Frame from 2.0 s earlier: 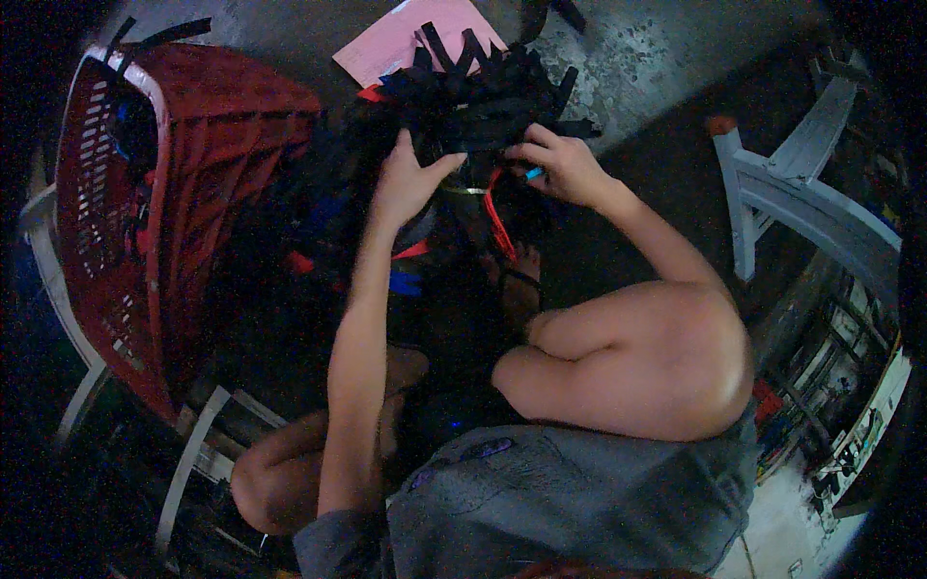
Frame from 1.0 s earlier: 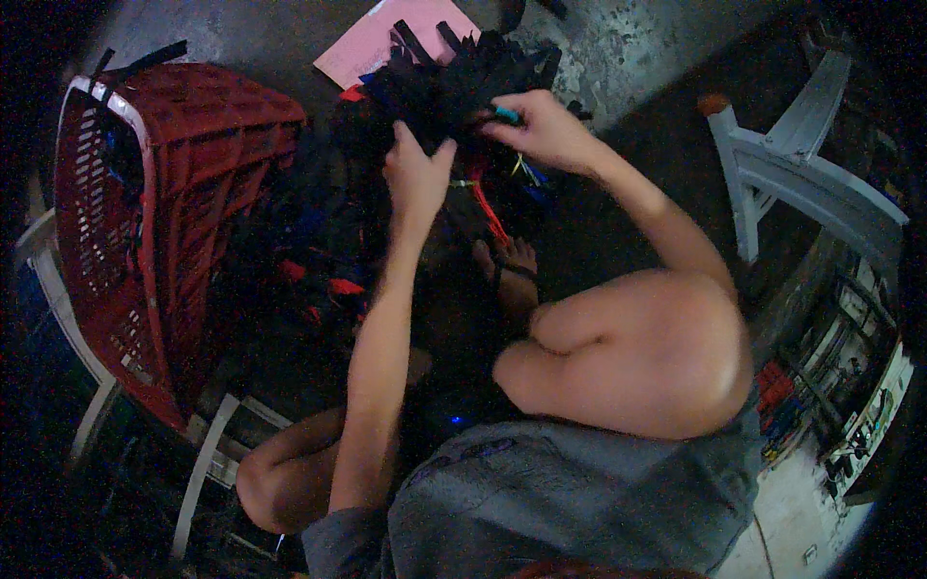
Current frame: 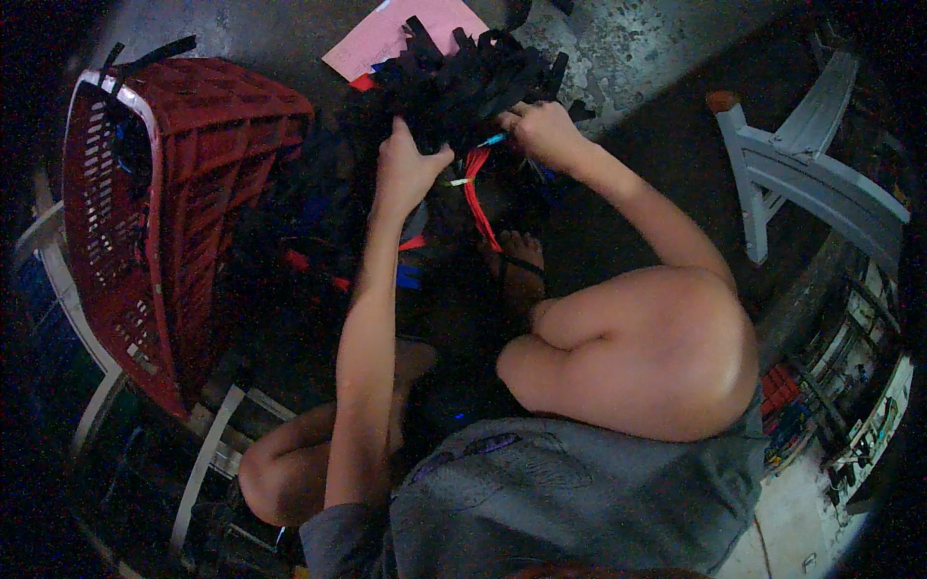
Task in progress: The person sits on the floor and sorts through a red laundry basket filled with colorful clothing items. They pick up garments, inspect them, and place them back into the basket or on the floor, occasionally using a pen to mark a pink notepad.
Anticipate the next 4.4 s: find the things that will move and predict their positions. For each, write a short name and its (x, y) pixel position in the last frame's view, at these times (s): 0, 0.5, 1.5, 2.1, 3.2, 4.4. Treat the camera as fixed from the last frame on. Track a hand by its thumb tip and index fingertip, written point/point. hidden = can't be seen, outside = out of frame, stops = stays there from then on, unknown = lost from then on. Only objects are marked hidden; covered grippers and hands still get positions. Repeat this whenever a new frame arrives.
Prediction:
teal and black pen: (498, 138) (531, 115) (490, 162) (540, 185) outside outside
large bundle of black straps with red and blue ends: (466, 98) (468, 99) (469, 97) (479, 107) (512, 180) (513, 181)
left hand: (448, 145)/(408, 120) (456, 148)/(414, 117) (465, 138)/(425, 115) (469, 147)/(427, 114) (488, 255)/(462, 204) (494, 259)/(461, 215)
right hand: (513, 137)/(501, 117) (513, 139)/(517, 132) (509, 155)/(497, 144) (541, 181)/(514, 157) outside outside

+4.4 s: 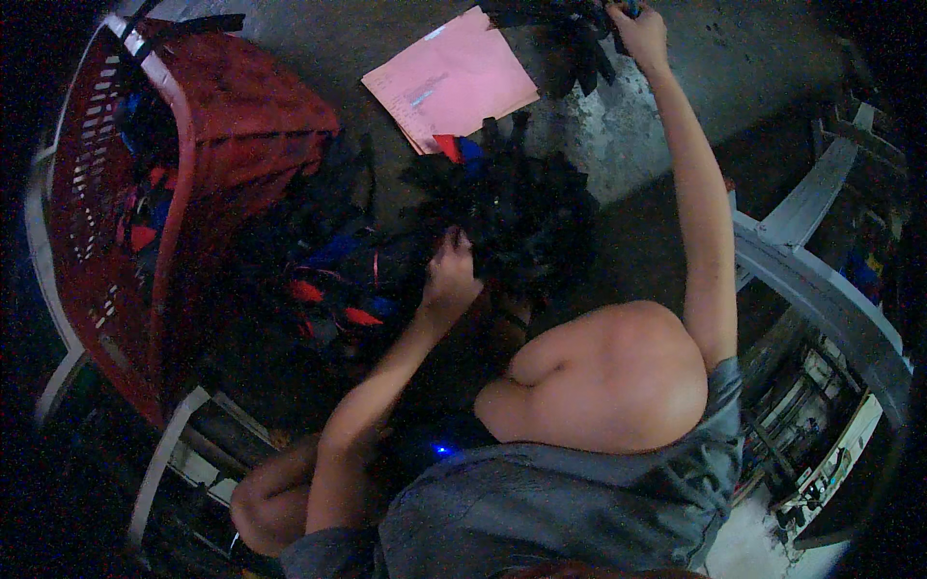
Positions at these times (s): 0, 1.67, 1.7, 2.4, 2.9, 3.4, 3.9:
teal and black pen: (632, 9) (673, 31) (667, 31) (637, 5) (488, 57) (498, 78) (490, 78)
small bunch of black straps: (591, 46) (626, 43) (624, 43) (593, 38) stops
left hand: (480, 278)/(457, 233) (474, 283)/(454, 237) (474, 284)/(454, 237) (479, 278)/(466, 234) (487, 247)/(487, 220) stops
right hand: (609, 15)/(621, 23) (663, 20)/(664, 31) (644, 23)/(648, 32) (609, 16)/(616, 26) (439, 62)/(447, 72) (449, 71)/(466, 81) (448, 75)/(462, 87)

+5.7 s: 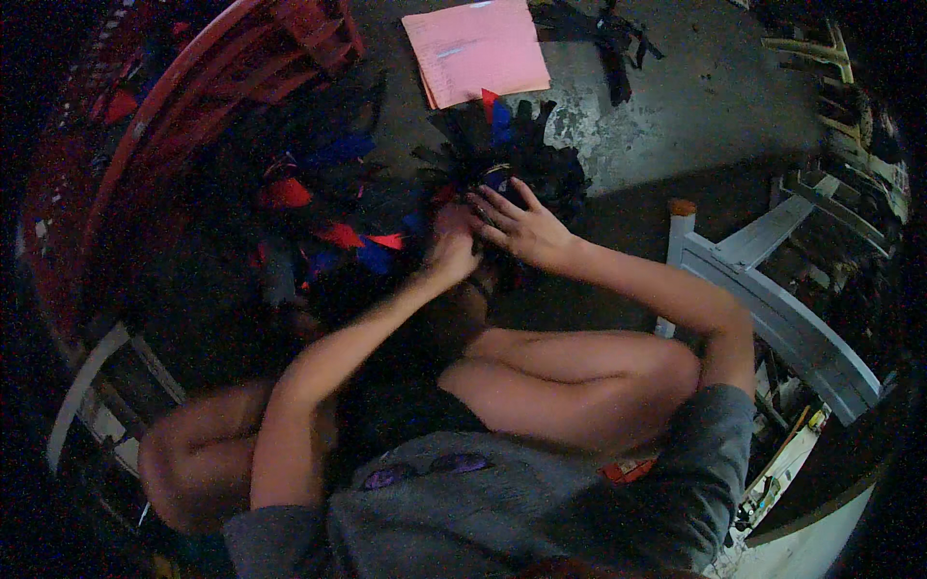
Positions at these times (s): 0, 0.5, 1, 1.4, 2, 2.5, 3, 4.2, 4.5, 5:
teal and black pen: (534, 226) (550, 205) (564, 186) (603, 215) (606, 220) (508, 257) hidden (600, 190) (607, 182) (604, 198)
large bundle of black straps with red and blue ends: (513, 168) (528, 174) (564, 186) (573, 189) (580, 205) (558, 206) (575, 197) (583, 201) (577, 196) (576, 216)
left hand: (475, 248)/(465, 198) (504, 251)/(482, 177) (482, 207)/(473, 173) (468, 226)/(467, 189) (500, 169)/(500, 135) (515, 206)/(511, 177) (520, 205)/(524, 179) (255, 138)/(255, 105) (192, 117)/(192, 86) (147, 186)/(143, 172)
right hand: (501, 239)/(475, 222) (519, 233)/(500, 213) (573, 220)/(552, 196) (613, 211)/(591, 179) (616, 235)/(593, 196) (534, 270)/(515, 266) (548, 240)/(524, 234) (590, 188)/(596, 172) (606, 182)/(611, 166) (596, 191)/(600, 173)

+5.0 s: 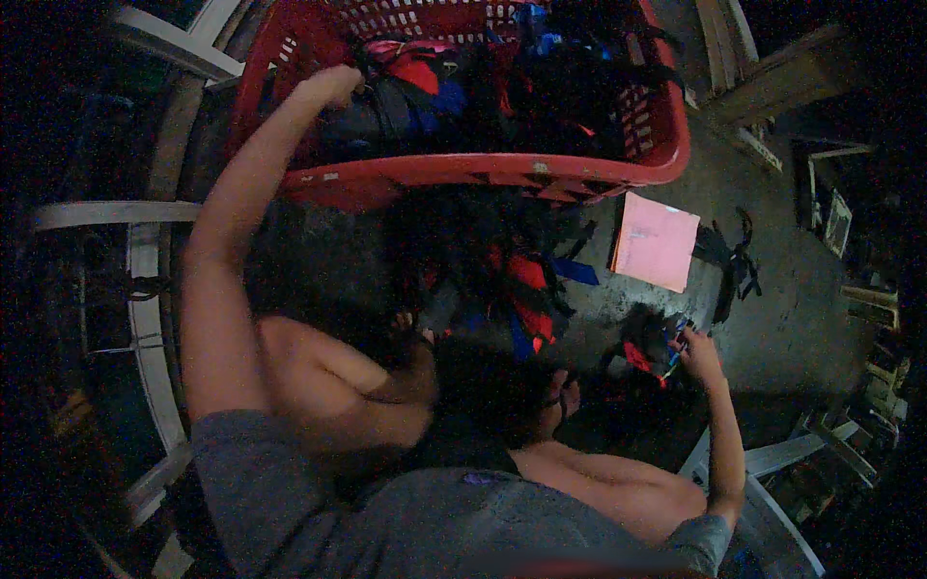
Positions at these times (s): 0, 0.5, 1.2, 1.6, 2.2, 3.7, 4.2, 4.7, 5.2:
teal and black pen: (676, 355) (678, 347) (676, 358) (729, 303) (602, 195) (590, 183) (584, 173) (592, 181) (628, 166)
large bundle of black straps with red and blue ends: (649, 359) (652, 358) (651, 366) (661, 339) (661, 339) (661, 339) (661, 339) (661, 339) hidden
red plastic laundry basket: (463, 94) (463, 94) (463, 94) (463, 94) (489, 136) (502, 121) (494, 123) (506, 124) (516, 110)
bundle of wide grey, red and blue straps: (398, 104) (421, 105) (340, 70) (285, 44) (398, 67) (417, 82) (412, 104) (439, 102) (435, 83)
left hand: (349, 99)/(353, 87) (385, 136)/(389, 114) (356, 63)/(357, 45) (295, 30)/(284, 21) (410, 45)/(409, 29) (399, 121)/(397, 109) (389, 140)/(388, 132) (450, 117)/(469, 88) (482, 98)/(495, 77)
right hand: (673, 346)/(683, 334) (678, 344)/(682, 333) (679, 349)/(686, 342) (712, 268)/(708, 270) (590, 162)/(596, 164) (573, 154)/(595, 168) (580, 144)/(596, 161) (582, 154)/(595, 165) (616, 132)/(626, 149)

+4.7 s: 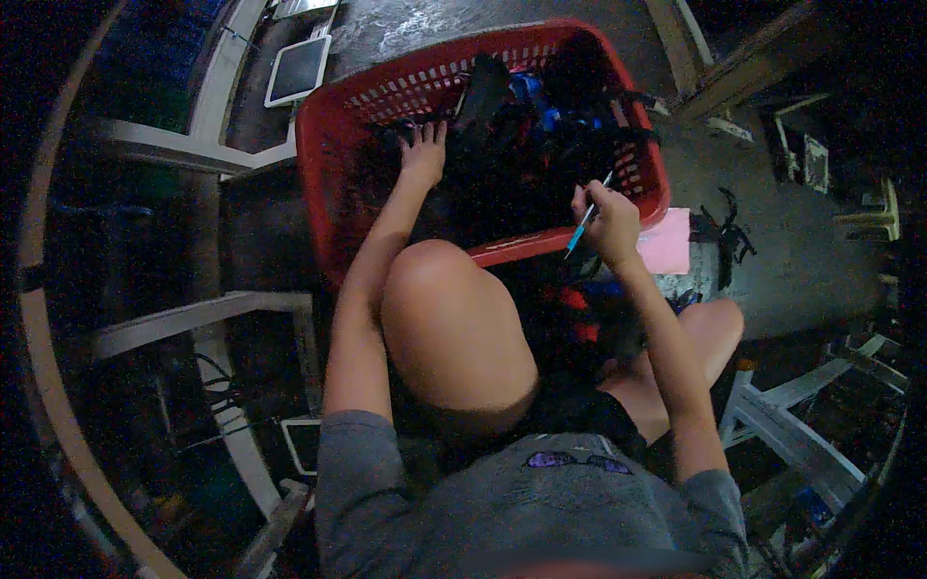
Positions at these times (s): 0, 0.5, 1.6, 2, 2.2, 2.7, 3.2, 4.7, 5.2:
teal and black pen: (588, 216) (618, 195) (597, 86) (596, 91) (593, 90) (590, 100) (572, 106) (561, 109) (540, 98)
red plastic laundry basket: (485, 148) (459, 139) (430, 56) (431, 58) (433, 58) (427, 65) (429, 58) (424, 71) (451, 56)
bundle of wide grey, red and blue straps: (417, 148) (407, 129) hidden hidden hidden hidden hidden hidden hidden
bundle of pink, blue and striped straps: hidden (386, 44) (386, 44) (386, 44) (386, 44) (386, 44) (416, 54) (367, 50) (367, 50)
bundle of blue and black straps: (542, 104) (542, 104) (542, 104) (542, 104) (542, 104) (542, 104) (542, 104) (496, 5) (462, 34)
bundle of dark grey and striped straps: (482, 96) (482, 96) (482, 96) (431, 20) (416, 56) (416, 107) (412, 128) hidden hidden
left hand: (433, 162)/(442, 128) (459, 135)/(464, 108) (454, 72)/(457, 49) (462, 91)/(459, 66) (468, 117)/(466, 94) (481, 118)/(472, 114) (403, 88)/(384, 51) (558, 44)/(525, 13) (444, 64)/(465, 34)
right hand: (574, 191)/(588, 199) (602, 164)/(613, 177) (576, 60)/(589, 74) (574, 62)/(588, 75) (572, 60)/(586, 76) (568, 68)/(584, 83) (552, 76)/(571, 87) (545, 81)/(564, 89) (532, 77)/(547, 84)

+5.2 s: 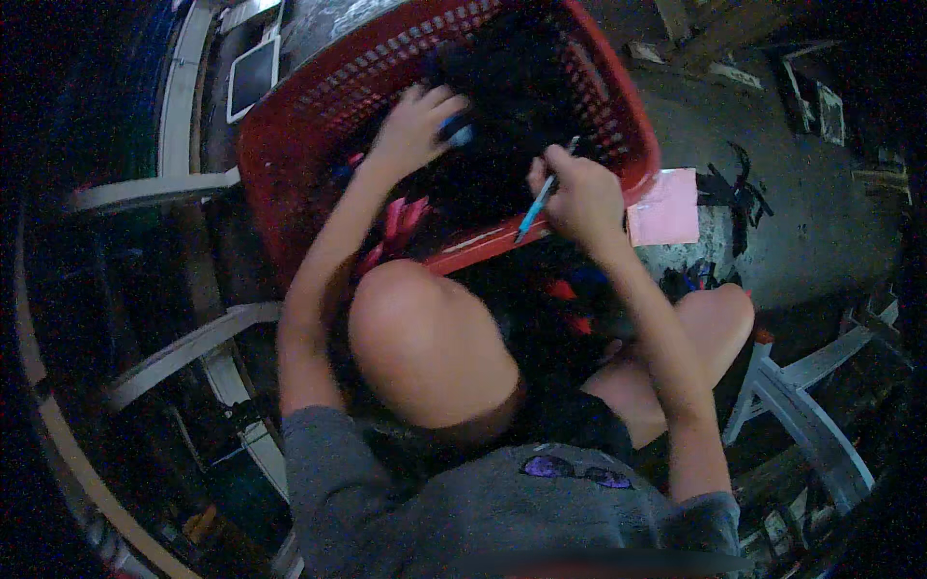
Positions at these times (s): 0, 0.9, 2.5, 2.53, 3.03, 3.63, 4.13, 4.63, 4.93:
teal and black pen: (546, 190) (529, 187) (532, 192) (531, 192) (553, 234) (551, 241) (552, 243) (572, 240) (576, 239)
red plastic laundry basket: (449, 138) (466, 141) (463, 145) (462, 145) (474, 142) (481, 141) (482, 159) (462, 177) (457, 180)
bundle of pink, blue and striped straps: (394, 220) (394, 220) (328, 156) (328, 156) (362, 184) (390, 203) stops
bundle of blue and black straps: (456, 127) (468, 91) hidden hidden hidden hidden hidden hidden hidden
left hand: (443, 136)/(459, 103) (497, 121)/(485, 93) (305, 177)/(321, 171) (305, 179)/(321, 173) (289, 210)/(305, 206) (489, 107)/(491, 94) (476, 122)/(485, 111) (532, 169)/(559, 134) (427, 95)/(431, 82)
right hand: (536, 165)/(552, 170) (521, 170)/(537, 172) (525, 174)/(539, 173) (525, 174)/(539, 173) (538, 214)/(550, 213) (530, 222)/(543, 228) (529, 222)/(545, 232) (542, 222)/(557, 222) (554, 216)/(562, 220)

